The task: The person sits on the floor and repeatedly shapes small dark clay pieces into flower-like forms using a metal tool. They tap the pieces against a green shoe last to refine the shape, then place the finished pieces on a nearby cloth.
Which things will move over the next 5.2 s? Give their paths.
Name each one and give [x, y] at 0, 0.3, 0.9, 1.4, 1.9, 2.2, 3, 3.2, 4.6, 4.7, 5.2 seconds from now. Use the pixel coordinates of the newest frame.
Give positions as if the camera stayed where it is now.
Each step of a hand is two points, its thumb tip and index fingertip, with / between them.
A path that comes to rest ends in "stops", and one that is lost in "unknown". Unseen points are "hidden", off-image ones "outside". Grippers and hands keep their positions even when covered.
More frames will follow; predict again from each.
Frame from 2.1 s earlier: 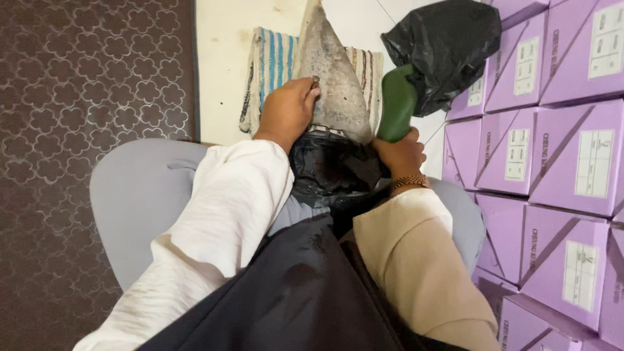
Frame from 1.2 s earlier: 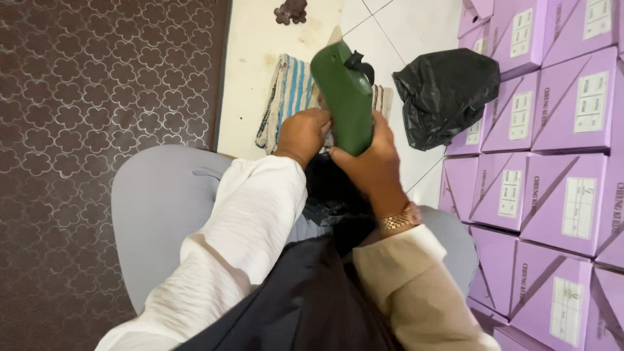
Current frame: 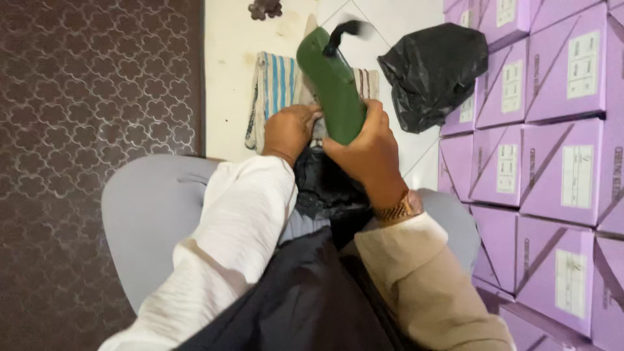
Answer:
green shoe last: [335, 88] [395, 92] [402, 130] [416, 129] stops
metal punch tool: hidden [324, 101] [298, 87] [346, 112] [367, 120] [375, 121] [392, 124] [392, 125] [385, 131] [381, 132] [373, 132]
dark flower-shaped piece: hidden hidden [313, 109] [326, 114] [340, 119] [341, 118] [304, 83] [274, 48] hidden hidden hidden
dark flower-shaped piece: hidden hidden hidden hidden hidden hidden hidden hidden [337, 151] [336, 146] [321, 131]
left hand: [320, 114]/[321, 108] [322, 108]/[320, 104] [309, 95]/[312, 92] [345, 122]/[343, 113] [339, 129]/[342, 119] [338, 125]/[343, 125] [304, 85]/[298, 80] [278, 46]/[269, 44] [327, 155]/[332, 142] [325, 152]/[328, 141] [311, 133]/[320, 130]
right hand: [329, 136]/[361, 101] [366, 136]/[401, 111] [380, 154]/[413, 148] [357, 140]/[382, 111] [367, 124]/[367, 116] [381, 119]/[379, 119] [398, 121]/[394, 121] [399, 122]/[396, 123] [392, 124]/[386, 124] [387, 124]/[381, 124] [378, 125]/[373, 126]

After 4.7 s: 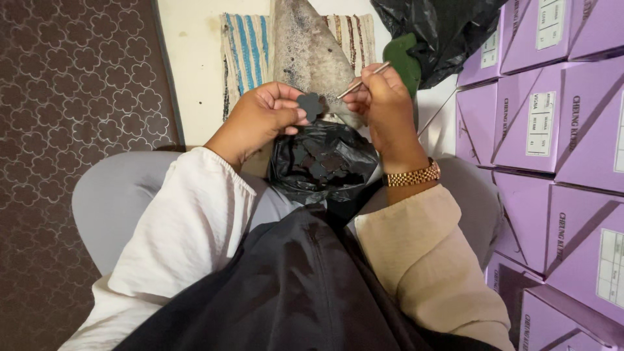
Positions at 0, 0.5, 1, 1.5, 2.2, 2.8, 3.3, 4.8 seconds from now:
green shoe last: [409, 72] [409, 72] [409, 72] [409, 72] [409, 72] [409, 72] [401, 75] [278, 51]
metal punch tool: [364, 80] [355, 81] [324, 76] [316, 79] [306, 80] [306, 79] [309, 74] hidden
dark flower-shaped piece: [311, 105] [292, 88] [291, 87] [293, 86] [292, 85] hidden hidden hidden
left hand: [298, 113]/[301, 100] [281, 91]/[291, 87] [285, 97]/[279, 86] [289, 96]/[281, 86] [280, 90]/[275, 80] [297, 82]/[294, 61] [303, 81]/[301, 70] [293, 70]/[297, 61]
right hand: [369, 69]/[364, 70] [359, 71]/[354, 74] [319, 78]/[322, 71] [310, 82]/[313, 75] [300, 82]/[302, 77] [295, 81]/[300, 75] [383, 102]/[428, 81] [287, 112]/[329, 51]

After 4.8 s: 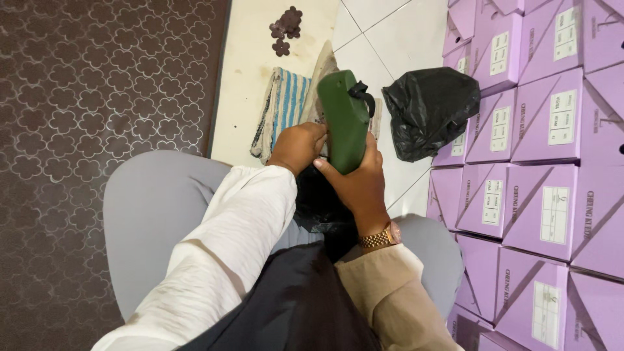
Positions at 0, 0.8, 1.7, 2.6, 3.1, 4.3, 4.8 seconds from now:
green shoe last: [345, 122] [345, 119] [386, 121] [415, 155] stops
metal punch tool: hidden hidden [329, 127] [354, 142] [362, 143] [363, 144] [351, 147]
left hand: [325, 135]/[329, 130] [327, 132]/[333, 123] [327, 133]/[328, 126] [344, 149]/[348, 141] [336, 139]/[340, 133] [336, 139]/[339, 135] [331, 134]/[332, 133]
right hand: [320, 164]/[363, 130] [327, 163]/[369, 130] [357, 158]/[395, 140] [350, 158]/[363, 136] [362, 146]/[364, 140] [361, 144]/[363, 139] [347, 146]/[351, 144]

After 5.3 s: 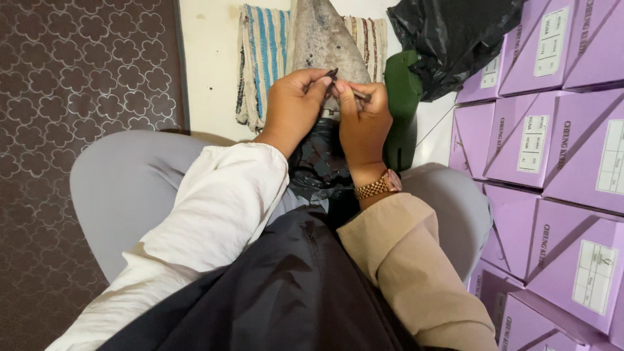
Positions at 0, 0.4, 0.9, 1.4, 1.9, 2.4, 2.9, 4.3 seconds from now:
metal punch tool: [352, 91] [347, 91] [366, 85] [361, 79] [358, 77] [374, 88] [372, 91] [347, 102]
dark flower-shaped piece: [331, 76] [325, 75] [314, 56] [321, 55] [332, 61] [340, 76] [339, 69] [333, 76]
left hand: [326, 81]/[330, 75] [322, 82]/[324, 76] [304, 63]/[303, 60] [310, 60]/[309, 60] [323, 69]/[319, 64] [321, 80]/[329, 75] [331, 77]/[337, 71] [333, 79]/[330, 87]
right hand: [341, 87]/[350, 90] [337, 88]/[343, 87] [372, 79]/[386, 69] [364, 78]/[379, 69] [358, 81]/[372, 80] [355, 83]/[359, 74] [349, 83]/[354, 77] [335, 87]/[342, 82]

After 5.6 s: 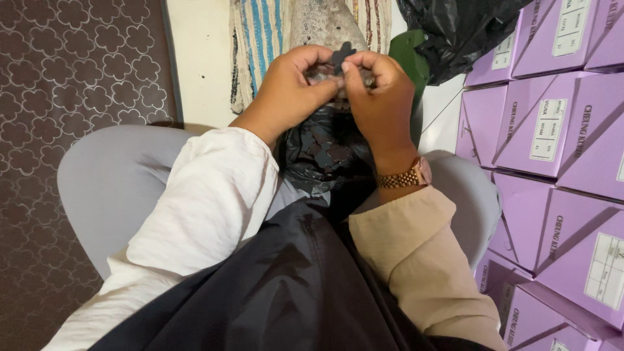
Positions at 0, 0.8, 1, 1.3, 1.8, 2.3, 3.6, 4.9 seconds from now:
metal punch tool: [368, 81] [382, 72] [361, 84] [356, 86] [347, 92] [347, 93] [379, 76] [375, 74]
dark flower-shaped piece: [342, 58] [336, 55] [334, 57] [336, 63] [330, 74] [328, 73] [337, 64] [335, 61]
left hand: [339, 81]/[341, 64] [330, 67]/[329, 68] [328, 68]/[330, 67] [331, 76]/[325, 70] [336, 88]/[315, 91] [338, 87]/[317, 90] [336, 75]/[344, 68] [327, 64]/[322, 58]
right hand: [347, 66]/[350, 61] [360, 64]/[361, 54] [342, 73]/[342, 57] [339, 75]/[343, 68] [331, 89]/[338, 81] [327, 87]/[338, 81] [352, 65]/[353, 56] [347, 68]/[348, 51]

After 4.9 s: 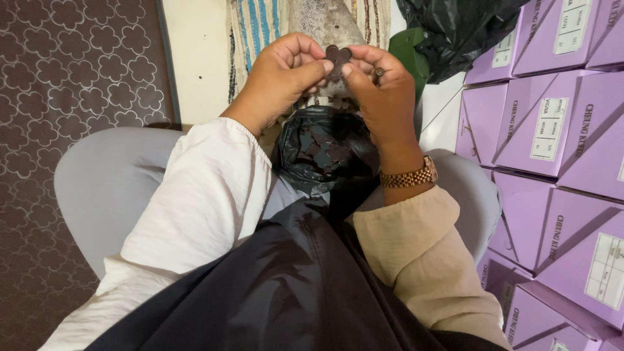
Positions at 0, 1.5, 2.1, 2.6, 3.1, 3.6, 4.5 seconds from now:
green shoe last: [414, 66] [414, 66] [414, 66] [414, 66] [414, 66] [414, 66] [344, 39]
metal punch tool: [376, 74] [343, 67] [338, 70] [331, 73] [328, 71] [322, 61] [325, 59]
dark flower-shaped piece: [336, 61] [318, 73] [318, 72] [317, 72] [314, 74] hidden hidden
left hand: [328, 64]/[323, 59] [305, 62]/[301, 41] [305, 61]/[299, 55] [305, 59]/[303, 57] [294, 59]/[299, 46] [321, 69]/[314, 66] [324, 66]/[316, 62]
right hand: [348, 69]/[349, 51] [347, 63]/[344, 62] [339, 67]/[338, 66] [334, 71]/[335, 68] [327, 67]/[332, 66] [398, 69]/[420, 56] [332, 102]/[380, 54]

